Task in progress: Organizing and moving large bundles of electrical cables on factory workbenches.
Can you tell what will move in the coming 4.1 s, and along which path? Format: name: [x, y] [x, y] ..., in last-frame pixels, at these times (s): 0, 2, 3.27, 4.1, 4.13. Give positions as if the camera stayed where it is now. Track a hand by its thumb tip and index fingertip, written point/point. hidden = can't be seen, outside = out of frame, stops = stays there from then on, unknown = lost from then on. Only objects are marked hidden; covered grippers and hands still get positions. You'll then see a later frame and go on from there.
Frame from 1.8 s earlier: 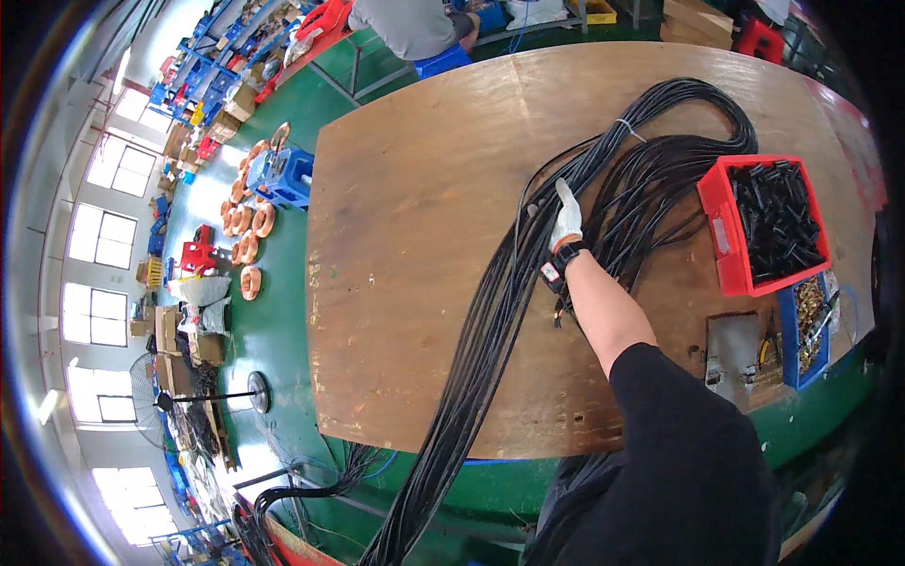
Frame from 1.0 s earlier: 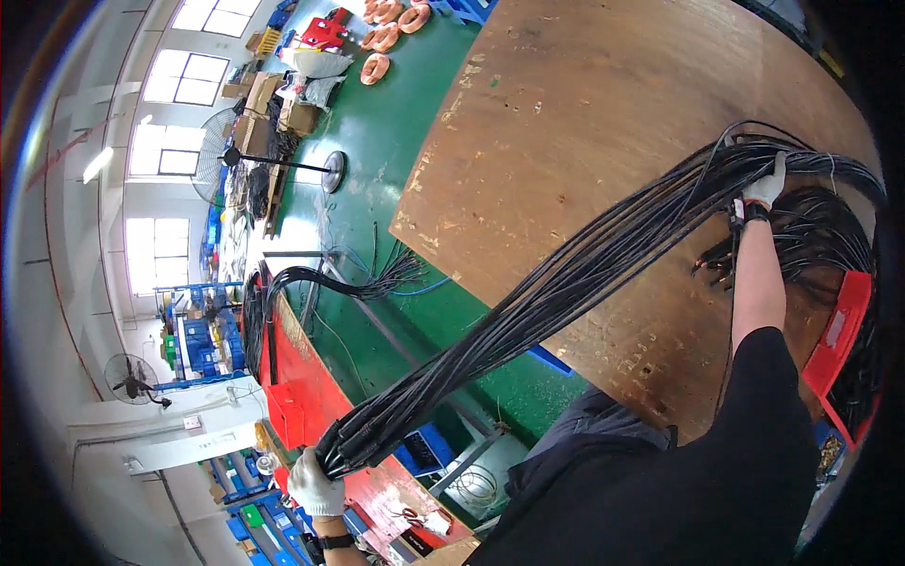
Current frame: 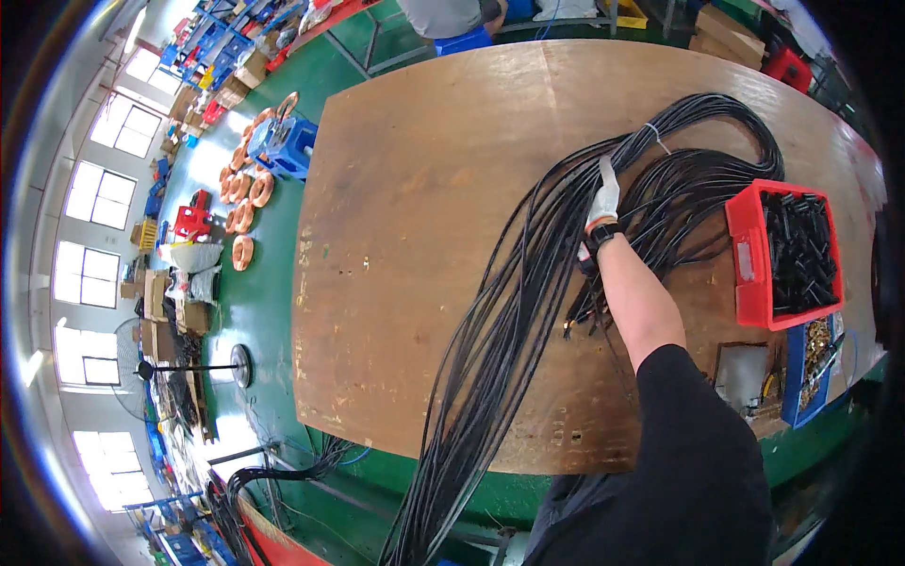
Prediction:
left hand: outside [437, 558]/[408, 554] [379, 532]/[349, 522] [557, 515]/[556, 494] [567, 513]/[568, 491]

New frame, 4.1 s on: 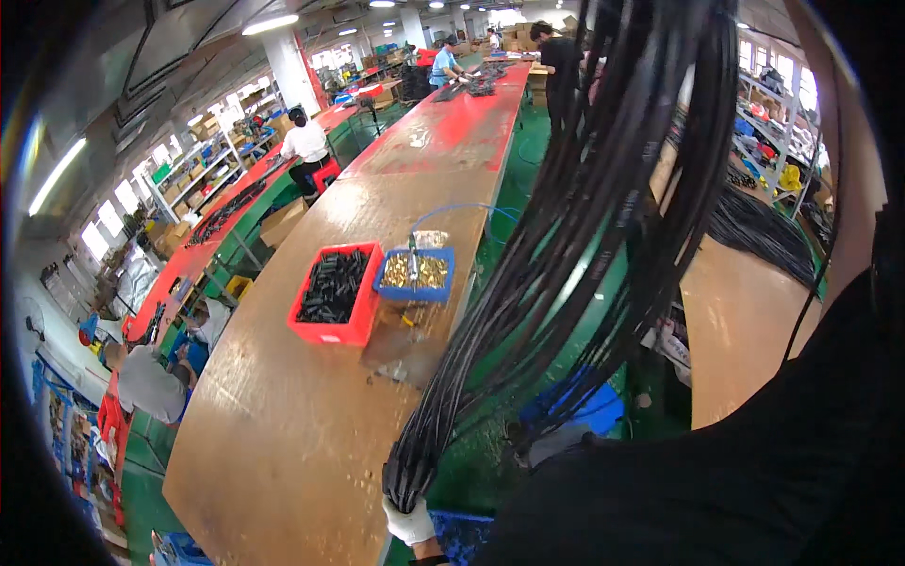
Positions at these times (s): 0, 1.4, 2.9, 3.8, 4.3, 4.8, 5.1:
long bundle of black cables with white tie: [615, 141] [544, 30] [526, 29] [528, 49] [522, 62] [516, 43] [513, 32]
left hand: [415, 495]/[385, 489] [433, 173]/[422, 165] [506, 101]/[497, 101] [505, 85]/[498, 83] [507, 98]/[499, 98] [514, 47]/[504, 41] [512, 33]/[502, 29]
right hand: [533, 85]/[523, 107] outside outside unknown

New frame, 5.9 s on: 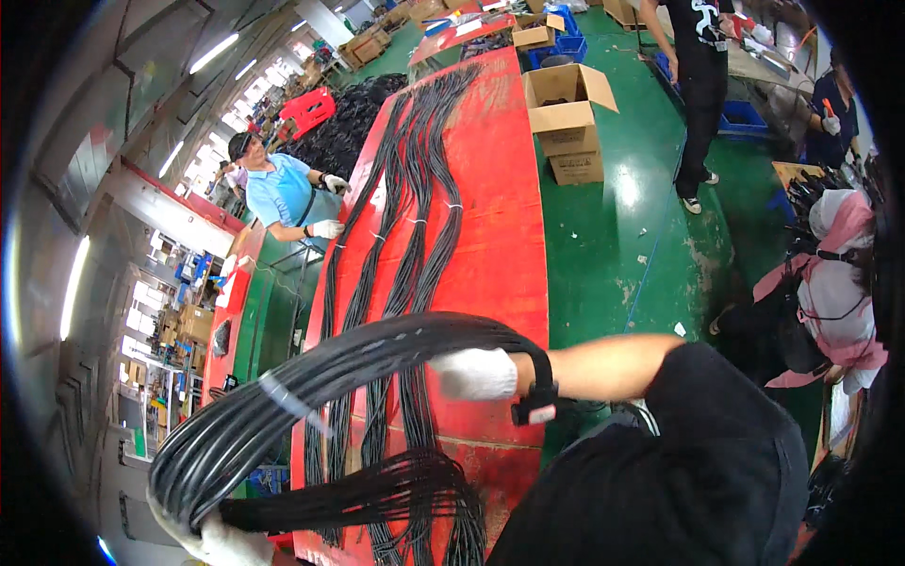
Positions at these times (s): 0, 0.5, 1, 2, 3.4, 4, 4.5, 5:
long bundle of black cables with white tie: [290, 393] [382, 360] [421, 267] [480, 123] [488, 160] [472, 220] [483, 328] [483, 328]
left hand: [195, 490]/[152, 475] [217, 522]/[199, 515] [244, 467]/[228, 466] [465, 274]/[449, 291] [480, 221]/[465, 237] [627, 261]/[631, 281] [664, 322]/[671, 325] [659, 481]/[663, 484]
right hand: [423, 383]/[409, 371] [577, 222]/[515, 239] [551, 82]/[540, 92] [455, 45]/[453, 48] [475, 88]/[482, 86] [484, 201]/[480, 208] [523, 380]/[494, 393] [484, 495]/[447, 497]

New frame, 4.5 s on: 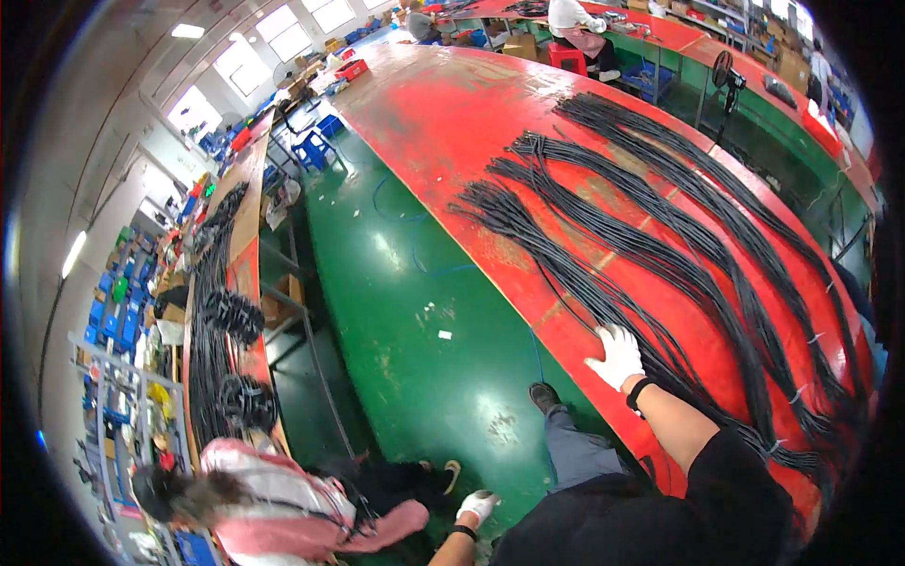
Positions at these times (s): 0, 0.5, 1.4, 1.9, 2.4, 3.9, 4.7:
left hand: [500, 493]/[494, 494] [414, 370]/[411, 370] [349, 245]/[351, 250] [304, 252]/[307, 258] [290, 200]/[291, 204] [322, 98]/[325, 98] [340, 90]/[343, 92]
right hand: [588, 360]/[599, 327] [527, 251]/[546, 222] [448, 165]/[452, 152] [298, 159]/[298, 159] [320, 138]/[324, 139] [339, 91]/[344, 93] [342, 85]/[343, 90]

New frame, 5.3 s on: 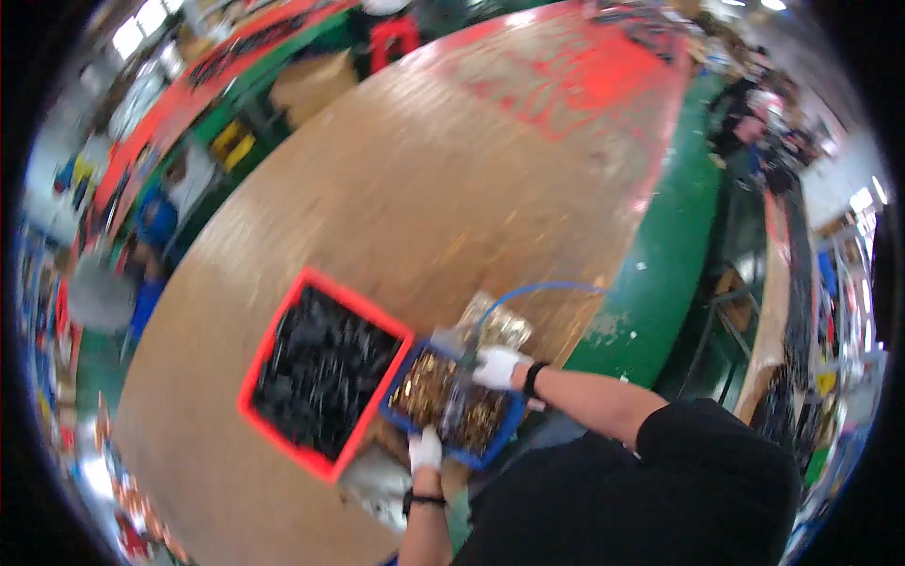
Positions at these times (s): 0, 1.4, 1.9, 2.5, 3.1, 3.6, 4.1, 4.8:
blue bin of brass terminals: [452, 403] [563, 291] [618, 208] [645, 142] [658, 100] [658, 85] [663, 75] [664, 71]
pneumatic tool with blue hose: [458, 393] [563, 273] [617, 195] [644, 134] [658, 95] [656, 80] [662, 71] [665, 68]
clear plastic bag of metal terminals: [495, 325] [590, 223] [631, 165] [648, 118] [659, 86] [659, 73] [662, 65] [662, 58]
left hand: [431, 426]/[420, 418] [530, 326]/[528, 323] [594, 233]/[594, 235] [634, 158]/[633, 157] [652, 110]/[649, 110] [652, 93]/[651, 94] [657, 81]/[658, 82] [660, 79]/[654, 83]
right hand: [475, 374]/[482, 367] [585, 261]/[576, 255] [628, 187]/[620, 184] [648, 133]/[643, 134] [660, 96]/[656, 97] [659, 79]/[656, 81] [665, 73]/[662, 74] [667, 67]/[656, 62]

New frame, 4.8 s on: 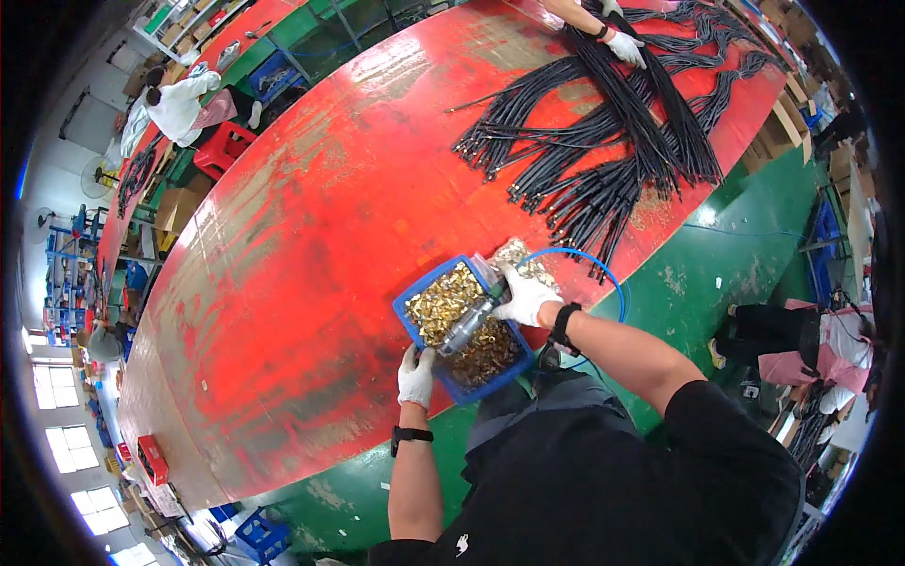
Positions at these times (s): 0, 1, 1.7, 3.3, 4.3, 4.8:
blue bin of brass terminals: [462, 330] [464, 325] [480, 335] [786, 230] [762, 140] [752, 163]
pneumatic tool with blue hose: [472, 320] [471, 314] [487, 327] [790, 232] [763, 138] [754, 162]
clear plastic bag of metal terminals: [520, 265] [525, 270] [542, 276] hidden [761, 106] [753, 131]
left hand: [429, 349]/[423, 344] [434, 334]/[429, 317] [434, 345]/[434, 324] [768, 216]/[768, 212] [748, 148]/[743, 145] [744, 177]/[735, 173]
right hand: [497, 313]/[505, 264] [494, 303]/[494, 284] [520, 318]/[522, 293] [803, 236]/[807, 227] [771, 128]/[768, 118] [760, 150]/[751, 141]

